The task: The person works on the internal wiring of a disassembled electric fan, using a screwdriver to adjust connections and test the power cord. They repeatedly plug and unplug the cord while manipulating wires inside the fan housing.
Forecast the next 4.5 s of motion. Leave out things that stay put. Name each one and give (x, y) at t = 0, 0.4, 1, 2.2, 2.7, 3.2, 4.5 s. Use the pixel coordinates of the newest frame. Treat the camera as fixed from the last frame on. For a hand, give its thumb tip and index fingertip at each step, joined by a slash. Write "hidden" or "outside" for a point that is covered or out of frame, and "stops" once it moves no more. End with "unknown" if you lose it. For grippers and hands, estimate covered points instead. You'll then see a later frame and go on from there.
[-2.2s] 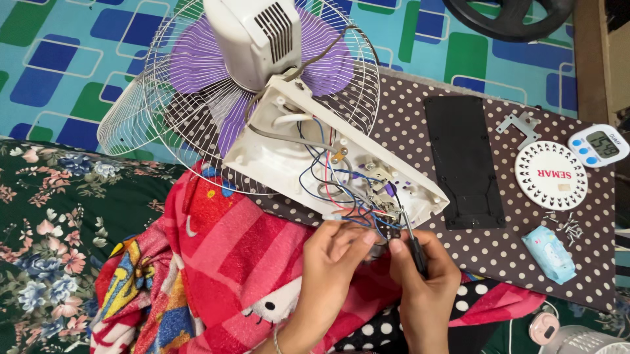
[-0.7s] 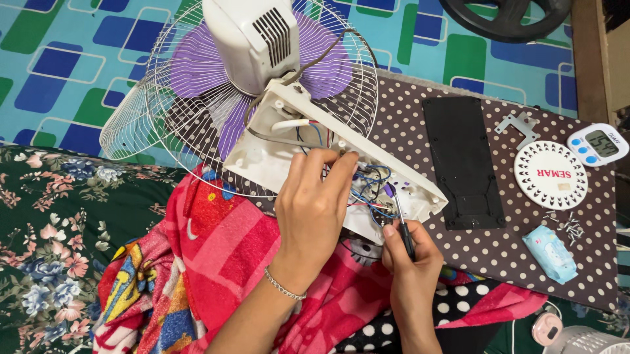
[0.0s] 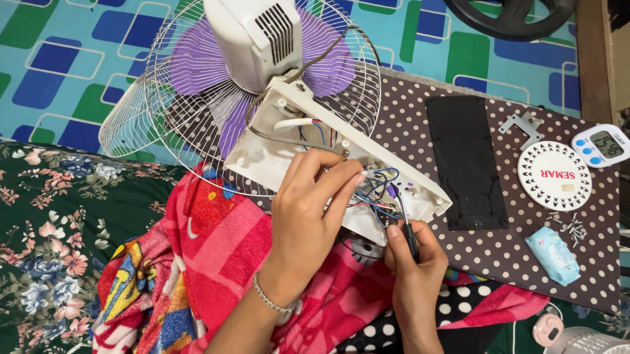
black-handled screwdriver: (408, 229) (408, 230) (408, 230) (409, 227) (405, 229) (414, 225) (427, 222)
bundle of colored fan wires with switch: (374, 192) (373, 192) (376, 193) (358, 189) (319, 191) (332, 189) (360, 186)
left hand: (359, 176)/(355, 164) (354, 179)/(355, 165) (357, 184)/(360, 170) (346, 212)/(346, 199) (348, 214)/(343, 200) (287, 169)/(269, 144) (284, 164)/(277, 148)
right hand: (392, 228)/(391, 230) (392, 227)/(392, 229) (392, 228)/(392, 230) (393, 224)/(391, 227) (390, 227)/(388, 231) (399, 223)/(400, 223) (412, 224)/(414, 220)

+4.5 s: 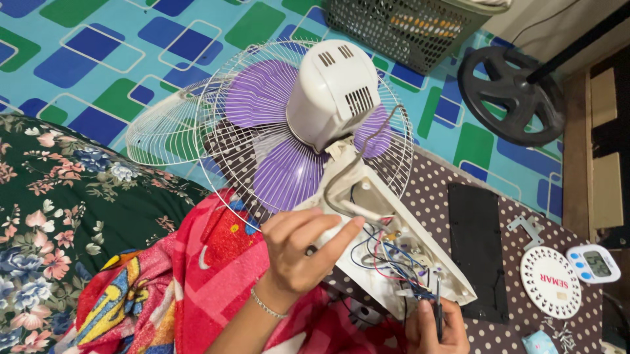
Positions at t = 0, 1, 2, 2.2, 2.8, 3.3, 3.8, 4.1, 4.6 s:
black-handled screwdriver: (438, 308) (460, 295) (449, 299) (450, 298) (453, 297) (511, 311) (556, 267) outside (612, 321)
grey power cord with plug: (372, 136) (372, 136) (383, 134) (387, 138) (418, 137) (472, 265) (436, 317) (486, 290) outside
bundle of colored fan wires with switch: (399, 264) (426, 271) (414, 261) (410, 257) (419, 250) (413, 243) stops
left hand: (351, 233)/(360, 221) (352, 217)/(350, 188) (382, 160)/(369, 166) (374, 164)/(364, 168) (410, 155)/(401, 143) (441, 299)/(453, 278) (392, 339)/(405, 332) (357, 327)/(368, 323) outside/(458, 326)
right hand: (423, 305)/(425, 302) (450, 293)/(458, 290) (441, 297)/(442, 293) (438, 297)/(439, 292) (440, 291)/(441, 290) (492, 307)/(485, 291) (553, 273)/(519, 229) outside outside

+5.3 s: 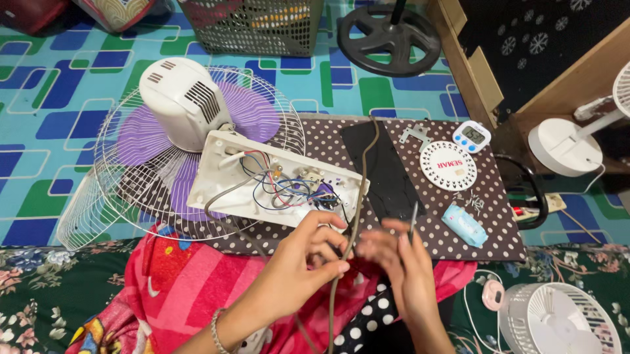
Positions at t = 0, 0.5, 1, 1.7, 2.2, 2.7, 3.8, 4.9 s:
black-handled screwdriver: (411, 228) (390, 183) (403, 184) (340, 298) (391, 189) (330, 295) (413, 219) (515, 264)
grey power cord with plug: (346, 256) (326, 265) (332, 256) (318, 269) (367, 280) (328, 313) (342, 269) (442, 306)
left hand: (344, 267)/(343, 230) (313, 298)/(316, 259) (293, 310)/(300, 281) (322, 246)/(338, 231) (328, 318)/(345, 300) (332, 214)/(361, 221) (358, 262)/(371, 235) (485, 262)/(490, 244)
right hand: (405, 237)/(387, 226) (386, 182)/(368, 173) (398, 183)/(380, 167) (329, 302)/(318, 307) (392, 194)/(368, 183) (328, 301)/(314, 285) (386, 220)/(393, 226) (487, 244)/(505, 239)

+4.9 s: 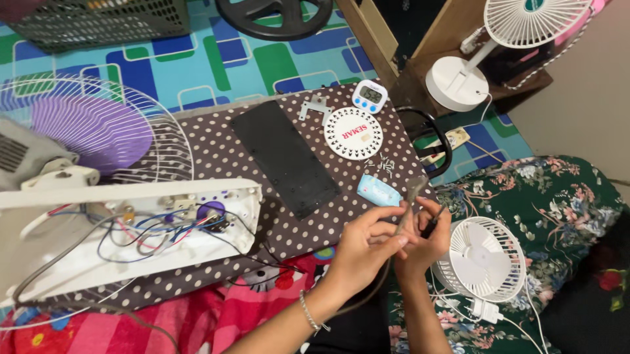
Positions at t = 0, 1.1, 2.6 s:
black-handled screwdriver: (433, 222) (476, 191) hidden
grey power cord with plug: (374, 290) (396, 282) (379, 226)
left hand: (402, 237)/(405, 213) (470, 209)/(466, 190) (379, 254)/(381, 251)
right hand: (405, 209)/(420, 200) (460, 172)/(468, 171) (420, 155)/(425, 158)

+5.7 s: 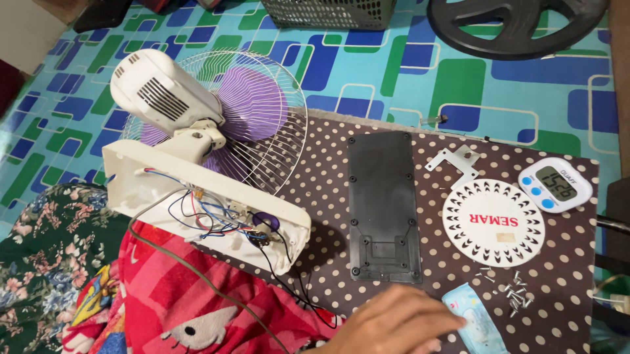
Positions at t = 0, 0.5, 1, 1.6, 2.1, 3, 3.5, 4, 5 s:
black-handled screwdriver: hidden hidden hidden hidden hidden outside (487, 240) (508, 216) outside
grey power cord with plug: hidden hidden hidden outside outside outside (374, 308) (387, 279) (297, 353)
left hand: (438, 345)/(447, 324) outside/(447, 333) (411, 341)/(424, 325) outside outside outside (311, 306)/(321, 274) (298, 279)/(305, 245) (285, 283)/(292, 245)

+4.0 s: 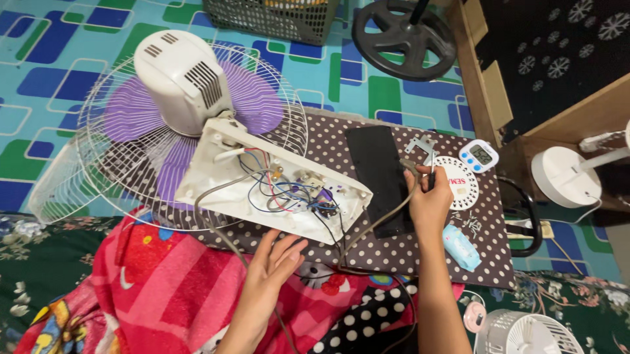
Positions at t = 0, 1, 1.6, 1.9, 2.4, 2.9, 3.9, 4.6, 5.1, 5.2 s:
black-handled screwdriver: (432, 174) (339, 321) (374, 225) (370, 228) (383, 222) (368, 204) (355, 206) (369, 230) stops
grey power cord with plug: (359, 239) (312, 322) stops
bundle of colored fan wires with switch: (293, 195) (293, 195) (326, 203) (336, 204) (333, 203) (336, 210) (310, 199) (317, 200) (307, 205) (308, 204)
left hand: (293, 253)/(283, 226) (284, 260)/(275, 226) (310, 215)/(313, 199) (312, 208)/(327, 188) (325, 192)/(333, 177) (331, 194)/(336, 181) (289, 193)/(289, 178) (299, 192)/(298, 174) (323, 233)/(330, 210) (324, 230)/(330, 205)
right hand: (407, 172)/(418, 172) (327, 334)/(323, 318) (350, 222)/(357, 204) (342, 228)/(354, 204) (356, 214)/(363, 197) (346, 197)/(349, 188) (335, 199)/(338, 189) (348, 224)/(355, 208) (345, 229)/(348, 223) (345, 228)/(350, 222)

